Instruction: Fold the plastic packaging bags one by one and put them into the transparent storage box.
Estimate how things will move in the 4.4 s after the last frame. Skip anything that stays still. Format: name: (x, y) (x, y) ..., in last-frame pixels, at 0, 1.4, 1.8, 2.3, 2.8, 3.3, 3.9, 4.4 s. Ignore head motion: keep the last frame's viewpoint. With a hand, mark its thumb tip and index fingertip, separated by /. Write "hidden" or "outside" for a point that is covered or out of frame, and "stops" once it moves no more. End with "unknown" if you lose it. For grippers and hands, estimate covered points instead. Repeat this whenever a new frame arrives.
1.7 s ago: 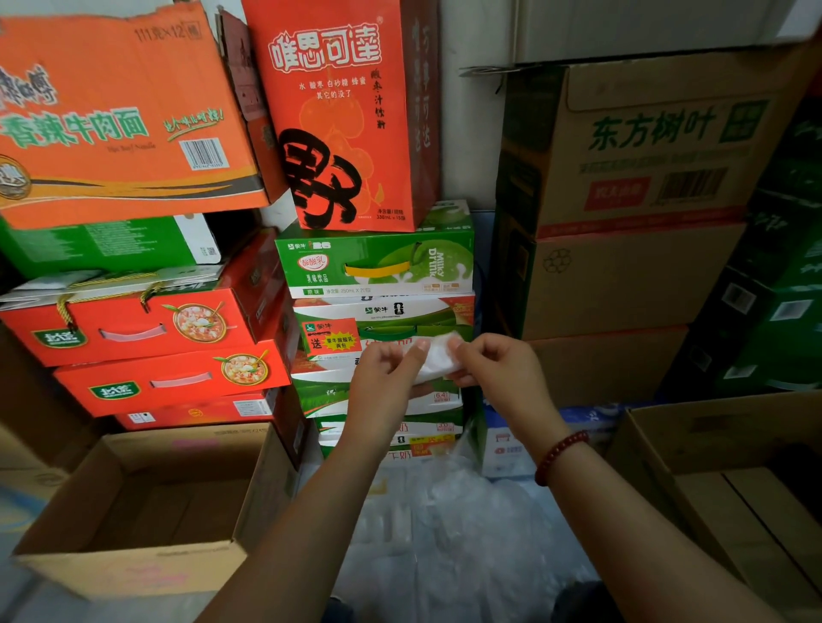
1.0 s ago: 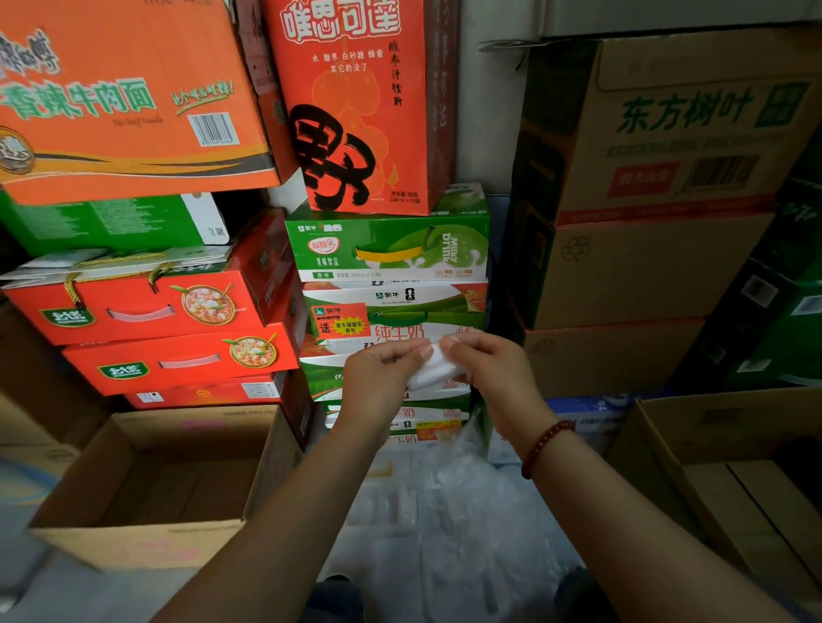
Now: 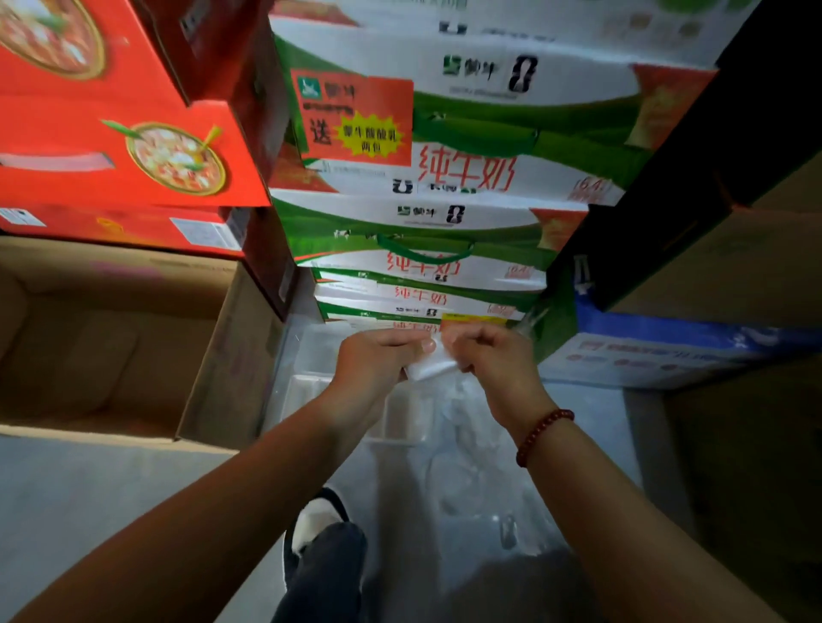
small folded white plastic bag: (432, 360) (400, 408) (402, 410) (410, 415) (415, 413) (425, 414) (420, 410) hidden
translucent plastic bag with handles: hidden hidden hidden hidden hidden (483, 398) (489, 422) (519, 400)
left hand: (431, 347)/(427, 333) (407, 418)/(403, 410) (404, 422)/(404, 413) (410, 424)/(407, 407) (422, 442)/(419, 434) (437, 427)/(432, 411) (483, 401)/(461, 379) (492, 277)/(499, 303)
right hand: (450, 342)/(445, 339) (401, 383)/(401, 385) (398, 390)/(394, 391) (411, 407)/(417, 399) (425, 405)/(420, 397) (468, 405)/(478, 384) (499, 400)/(500, 402) (569, 317)/(572, 346)

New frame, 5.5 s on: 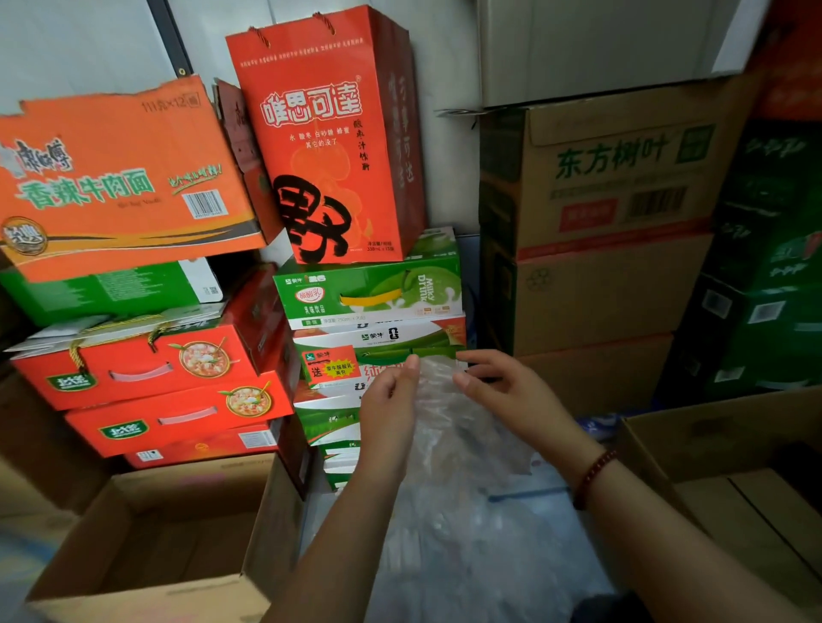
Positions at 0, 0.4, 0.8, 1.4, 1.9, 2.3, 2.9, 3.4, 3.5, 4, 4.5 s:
translucent plastic bag with handles: (456, 430) (470, 435) (470, 424) (432, 424) (419, 438) (421, 431) (435, 415) (440, 435) (442, 431) (446, 420) (425, 414)
left hand: (415, 353)/(428, 385) (423, 353)/(446, 371) (424, 370)/(437, 367) (383, 351)/(392, 354) (362, 342)/(385, 353) (360, 342)/(383, 352) (416, 378)/(414, 374) (420, 390)/(426, 383) (408, 380)/(415, 371) (391, 362)/(400, 366) (359, 358)/(356, 343)
right hand: (454, 374)/(451, 361) (471, 356)/(459, 369) (493, 346)/(482, 361) (474, 345)/(465, 337) (432, 388)/(424, 377) (444, 390)/(437, 376) (499, 346)/(480, 343) (449, 376)/(446, 369) (459, 363)/(459, 372) (472, 346)/(467, 352) (479, 339)/(477, 354)

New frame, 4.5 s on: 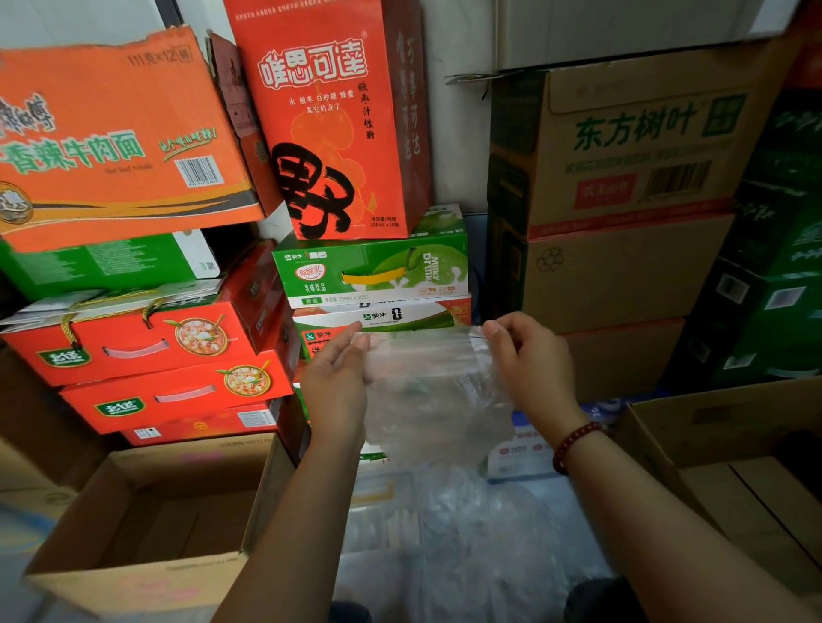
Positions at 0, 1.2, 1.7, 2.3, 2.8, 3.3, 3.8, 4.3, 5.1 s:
translucent plastic bag with handles: (430, 396) (474, 398) (465, 388) (470, 387) (474, 394) (473, 403) (454, 436) (442, 416) (452, 422)
left hand: (362, 336)/(359, 321) (389, 346)/(399, 332) (346, 351)/(345, 336) (340, 354)/(343, 354) (335, 361)/(338, 362) (352, 361)/(358, 359) (424, 361)/(434, 368) (374, 336)/(390, 357) (423, 353)/(414, 332)
right hand: (489, 318)/(485, 334) (496, 325)/(489, 329) (537, 308)/(525, 325) (547, 309)/(535, 322) (550, 304)/(540, 315) (524, 306)/(514, 317) (442, 347)/(445, 356) (466, 352)/(463, 353) (448, 348)/(447, 353)

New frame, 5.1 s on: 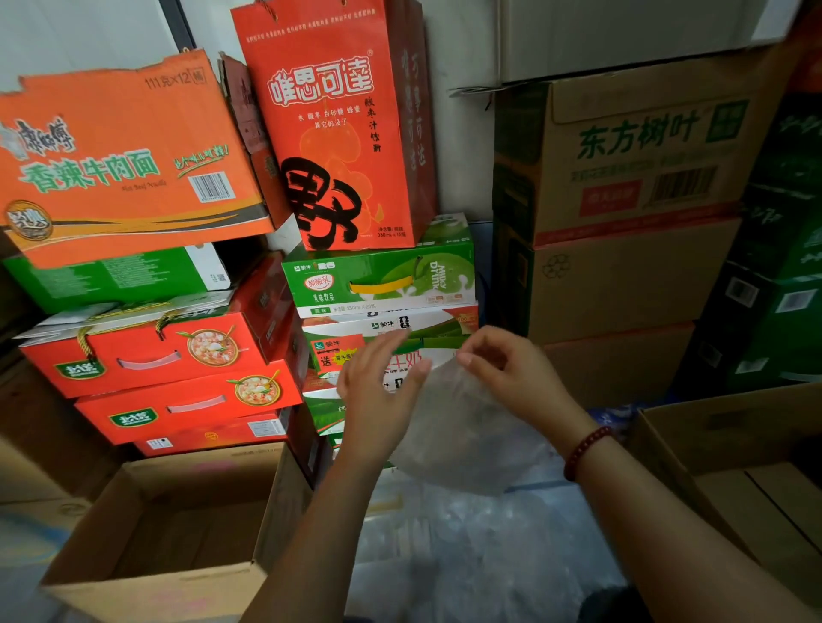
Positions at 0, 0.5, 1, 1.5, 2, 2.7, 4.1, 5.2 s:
translucent plastic bag with handles: (462, 430) (439, 422) (402, 406) (390, 404) (397, 404) (448, 447) (461, 402) (447, 410)
left hand: (432, 362)/(423, 341) (391, 352)/(401, 351) (326, 341)/(339, 340) (309, 346)/(322, 344) (304, 348)/(329, 369) (401, 354)/(417, 379) (386, 382)/(394, 382) (402, 401)/(403, 370)
right hand: (457, 356)/(456, 361) (494, 331)/(481, 351) (485, 376)/(464, 361) (512, 364)/(502, 351) (529, 355)/(519, 349) (448, 385)/(438, 385) (498, 357)/(504, 371) (498, 388)/(481, 366)

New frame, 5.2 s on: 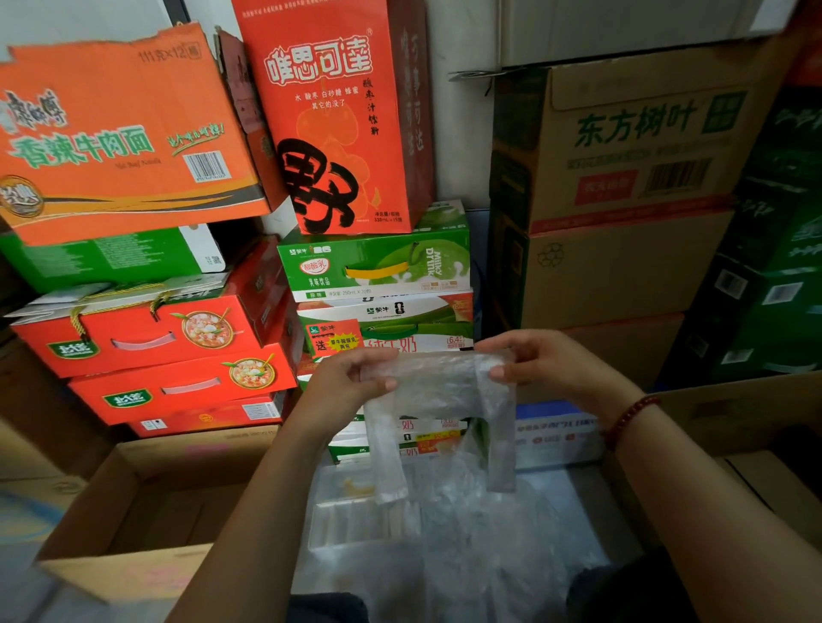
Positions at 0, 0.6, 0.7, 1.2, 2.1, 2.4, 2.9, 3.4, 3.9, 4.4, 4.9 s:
translucent plastic bag with handles: (439, 392) (442, 392) (436, 389) (437, 384) (435, 346) (435, 337) (455, 414) (463, 391) (468, 383) (467, 353) (439, 374)
left hand: (396, 382)/(397, 352) (384, 365)/(383, 375) (379, 356)/(383, 369) (359, 330)/(367, 344) (373, 334)/(387, 358) (366, 330)/(377, 346) (401, 356)/(418, 376) (419, 374)/(427, 384) (421, 365)/(434, 361) (389, 338)/(416, 346) (397, 357)/(397, 337)
right hand: (490, 371)/(474, 350) (496, 343)/(491, 358) (498, 334)/(493, 350) (505, 314)/(499, 325) (496, 315)/(495, 339) (501, 312)/(499, 331) (486, 343)/(490, 362) (484, 322)/(457, 346) (439, 378)/(444, 379) (461, 358)/(453, 346) (490, 326)/(467, 330)

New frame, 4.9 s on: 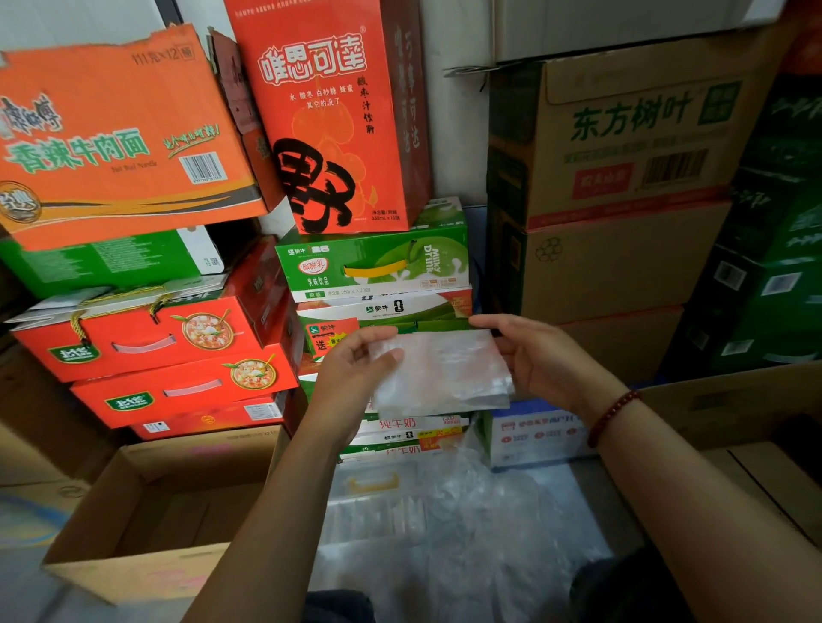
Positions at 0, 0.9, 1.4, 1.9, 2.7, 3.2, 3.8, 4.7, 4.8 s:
translucent plastic bag with handles: (439, 371) (438, 359) (454, 412) (451, 365) (432, 334) (425, 348) (443, 369) (435, 360) (435, 360)
left hand: (397, 355)/(396, 335) (407, 359)/(413, 319) (425, 405)/(445, 347) (428, 367)/(424, 382) (415, 348)/(416, 375) (414, 342)/(389, 315) (429, 352)/(431, 337) (400, 337)/(412, 327) (396, 338)/(409, 326)
right hand: (489, 322)/(466, 327) (466, 349)/(450, 313) (457, 382)/(444, 345) (453, 356)/(454, 355) (460, 339)/(467, 358) (452, 350)/(462, 361) (454, 343)/(453, 344) (460, 326)/(454, 325) (462, 324)/(453, 323)

